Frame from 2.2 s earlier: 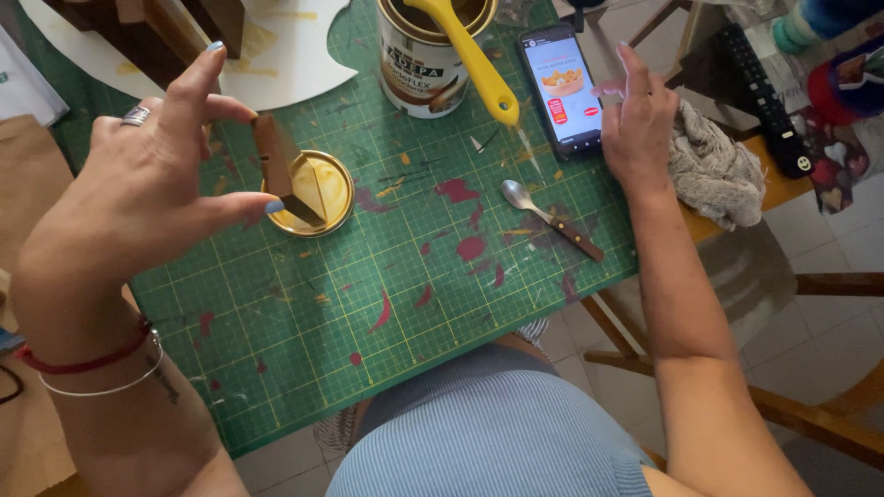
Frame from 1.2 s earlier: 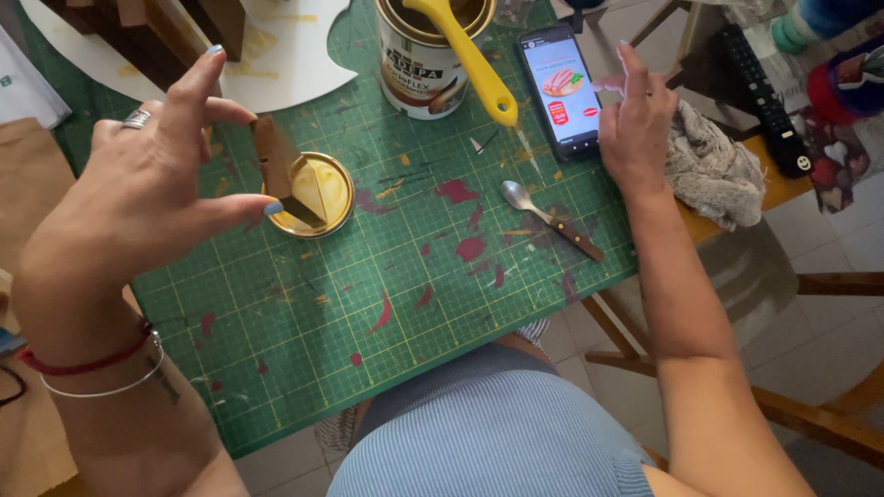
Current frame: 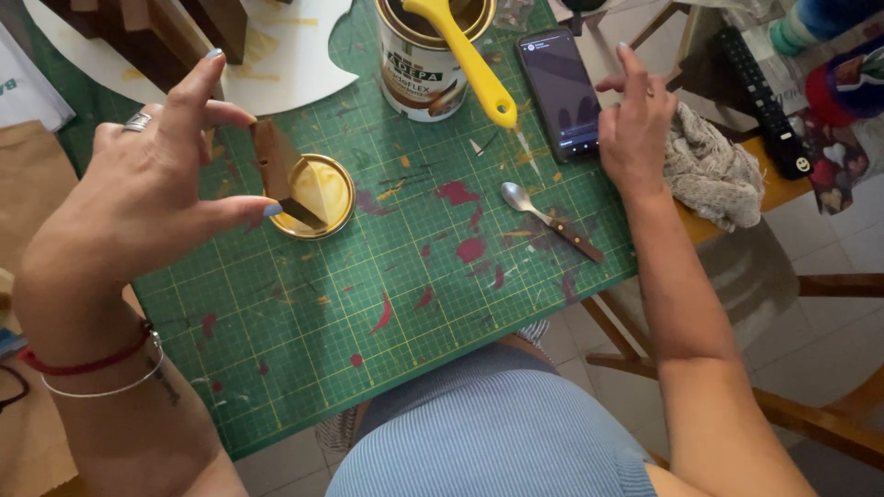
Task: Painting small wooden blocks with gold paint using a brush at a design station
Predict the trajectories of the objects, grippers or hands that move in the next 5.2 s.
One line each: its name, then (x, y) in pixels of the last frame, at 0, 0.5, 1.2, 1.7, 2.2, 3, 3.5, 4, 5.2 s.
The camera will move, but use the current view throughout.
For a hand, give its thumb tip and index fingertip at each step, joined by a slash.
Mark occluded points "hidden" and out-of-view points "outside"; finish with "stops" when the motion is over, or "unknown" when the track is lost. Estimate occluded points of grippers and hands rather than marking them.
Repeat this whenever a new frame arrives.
yellow-handled paintbrush: (466, 55) (466, 55) (466, 55) (466, 55) (466, 55) (466, 55) (466, 55) (455, 42) (411, 151)
right hand: (619, 108)/(619, 49) (529, 109)/(597, 13) (537, 93)/(613, 12) (534, 117)/(542, 14) (619, 128)/(648, 73) (617, 130)/(642, 69) (622, 86)/(651, 13) (461, 90)/(448, 65) (435, 123)/(434, 127)

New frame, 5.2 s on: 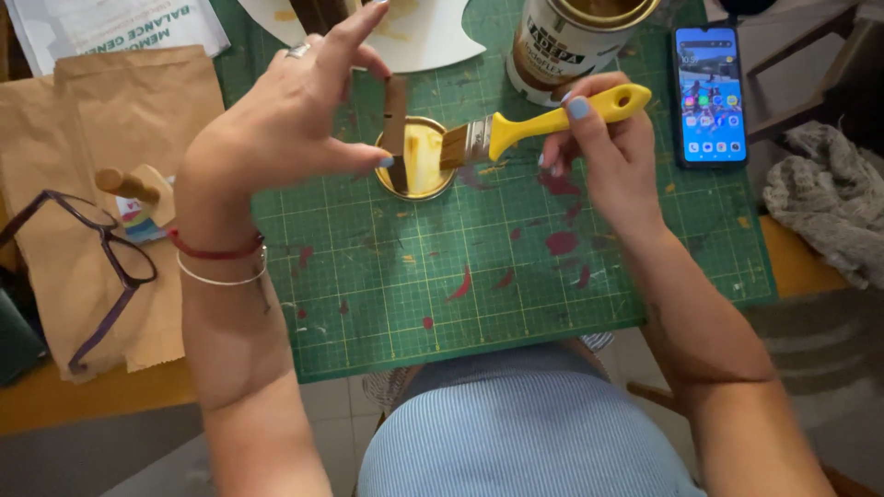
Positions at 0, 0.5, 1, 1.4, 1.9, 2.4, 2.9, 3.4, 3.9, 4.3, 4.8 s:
small notched brown wooden block: (395, 127) (391, 106) (399, 120) (399, 119) (405, 117) (403, 123) (403, 123) (404, 123) (403, 123) (407, 122) (379, 105)
yellow-handled paintbrush: (539, 126) (548, 124) (546, 126) (541, 128) (540, 131) (539, 130) (518, 132) (525, 119) (511, 138) (545, 121) (522, 127)
left hand: (379, 163)/(382, 10) (378, 146)/outside (387, 149)/(384, 5) (384, 152)/outside (386, 145)/(389, 2) (388, 158)/(388, 12) (387, 158)/(383, 13) (385, 160)/(385, 15) (385, 161)/(386, 19) (394, 153)/(391, 4) (362, 138)/(357, 5)
right hand: (575, 100)/(569, 105) (592, 106)/(584, 108) (585, 111)/(579, 111) (583, 114)/(573, 116) (579, 119)/(571, 117) (576, 121)/(566, 115) (553, 113)/(543, 115) (574, 96)/(556, 102) (546, 125)/(534, 122) (604, 94)/(583, 102) (564, 108)/(551, 113)

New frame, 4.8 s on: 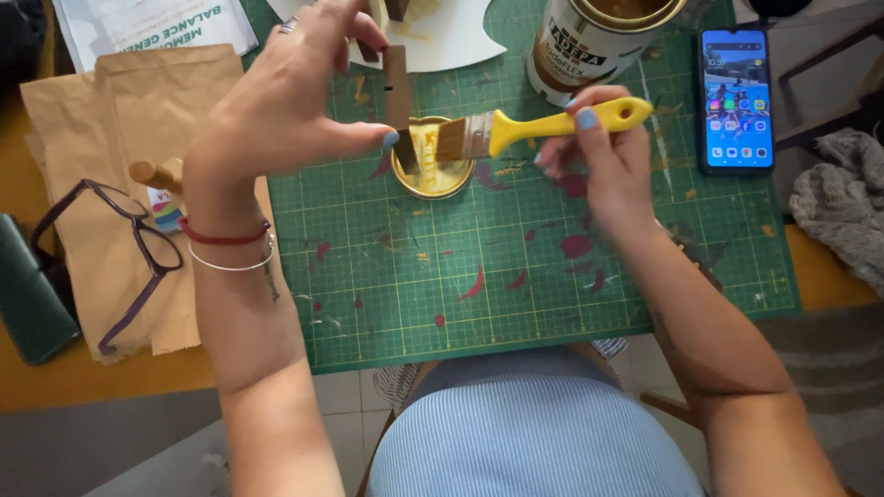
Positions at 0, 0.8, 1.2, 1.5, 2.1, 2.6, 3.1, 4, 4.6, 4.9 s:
small notched brown wooden block: (398, 102) (378, 98) (399, 105) (412, 113) stops
yellow-handled paintbrush: (539, 127) (498, 151) (545, 132) (539, 138) (526, 131) (537, 126) (518, 160) (574, 54) outside outside
left hand: (380, 134)/(379, 5) (358, 127)/(356, 27) (386, 135)/outside (400, 137)/outside (391, 146)/(392, 11) (392, 147)/(389, 9) (423, 141)/(389, 6) (412, 151)/outside (400, 150)/outside (394, 148)/outside
right hand: (581, 108)/(569, 113) (528, 144)/(519, 138) (585, 118)/(573, 117) (578, 118)/(564, 118) (572, 118)/(556, 116) (586, 109)/(573, 110) (543, 165)/(548, 150) (653, 20)/(653, 29) outside (828, 7)/outside

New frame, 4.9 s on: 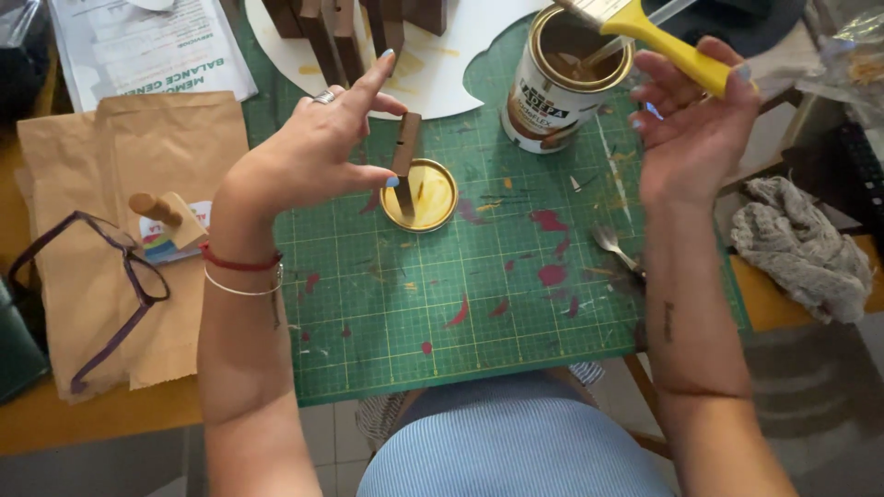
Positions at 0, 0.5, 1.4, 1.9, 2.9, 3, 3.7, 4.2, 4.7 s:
small notched brown wooden block: (405, 157) (403, 157) (402, 161) (404, 154) (421, 165) (421, 166) (414, 168) stops
yellow-handled paintbrush: (659, 39) (641, 50) (536, 126) (556, 116) (567, 143) (557, 148) (544, 149) (576, 134) (569, 139)
left hand: (388, 184)/(391, 56) (380, 181)/(397, 60) (387, 168)/(382, 59) (387, 164)/(386, 76) (394, 143)/(411, 134) (387, 148)/(410, 142) (375, 175)/(404, 153) (374, 162)/(402, 149) (373, 167)/(403, 145)
right hand: (735, 77)/(698, 51) (742, 92)/(701, 68) (641, 124)/(595, 121) (655, 123)/(615, 116) (639, 123)/(598, 133) (617, 126)/(583, 137) (620, 131)/(582, 137) (690, 130)/(638, 127) (681, 131)/(627, 130)

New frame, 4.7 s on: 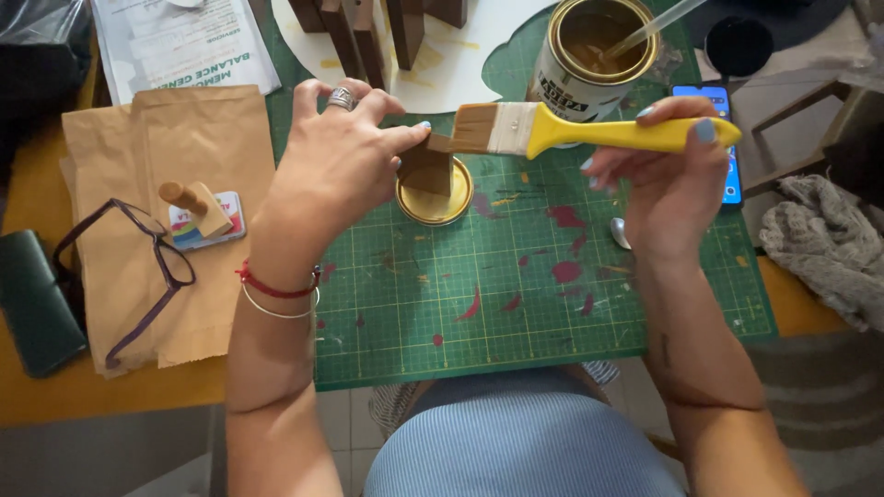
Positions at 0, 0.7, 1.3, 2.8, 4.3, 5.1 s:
yellow-handled paintbrush: (586, 133) (584, 143) (544, 125) (584, 141) (511, 162) (512, 155)
left hand: (390, 159)/(420, 138) (367, 142)/(384, 126) (383, 144)/(376, 136) (389, 146)/(372, 139) (415, 168)/(439, 81) (418, 170)/(432, 80)
right hand: (701, 124)/(647, 124) (701, 136)/(645, 134) (656, 114)/(604, 116) (687, 140)/(640, 133) (546, 150)/(533, 151) (552, 141)/(538, 144)

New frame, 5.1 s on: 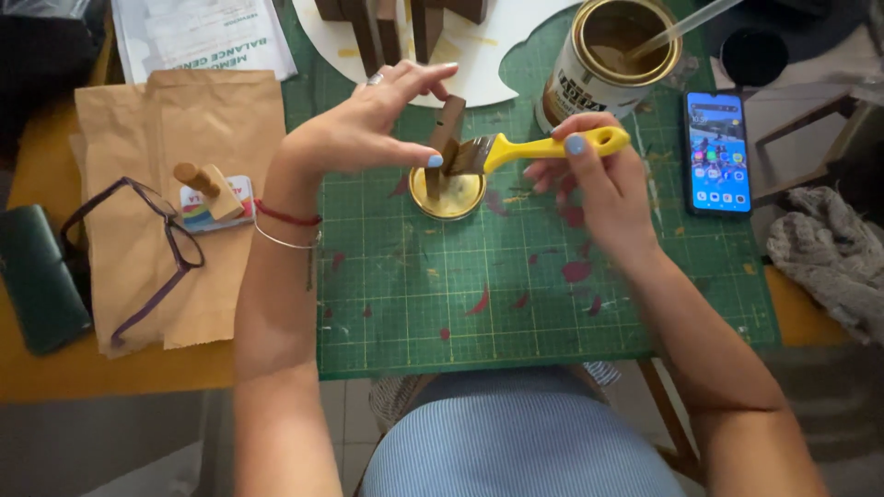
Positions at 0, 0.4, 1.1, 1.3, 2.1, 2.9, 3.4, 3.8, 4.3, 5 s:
yellow-handled paintbrush: (533, 149) (593, 130) (539, 169) (567, 156) (572, 177) (565, 178) (546, 192) (558, 186) (605, 168) (562, 153)
left hand: (437, 161)/(455, 72) (436, 160)/(451, 87) (453, 159)/(434, 100) (455, 157)/(421, 101) (454, 152)/(410, 100) (459, 151)/(404, 95) (461, 152)/(401, 88) (459, 153)/(399, 94) (413, 138)/(397, 114) (398, 130)/(400, 116)
right hand: (575, 137)/(559, 140) (688, 113)/(643, 119) (578, 155)/(558, 157) (636, 144)/(610, 144) (616, 156)/(590, 168) (599, 158)/(579, 172) (572, 178)/(557, 190) (602, 185)/(579, 185) (708, 192)/(659, 180) (617, 171)/(600, 156)

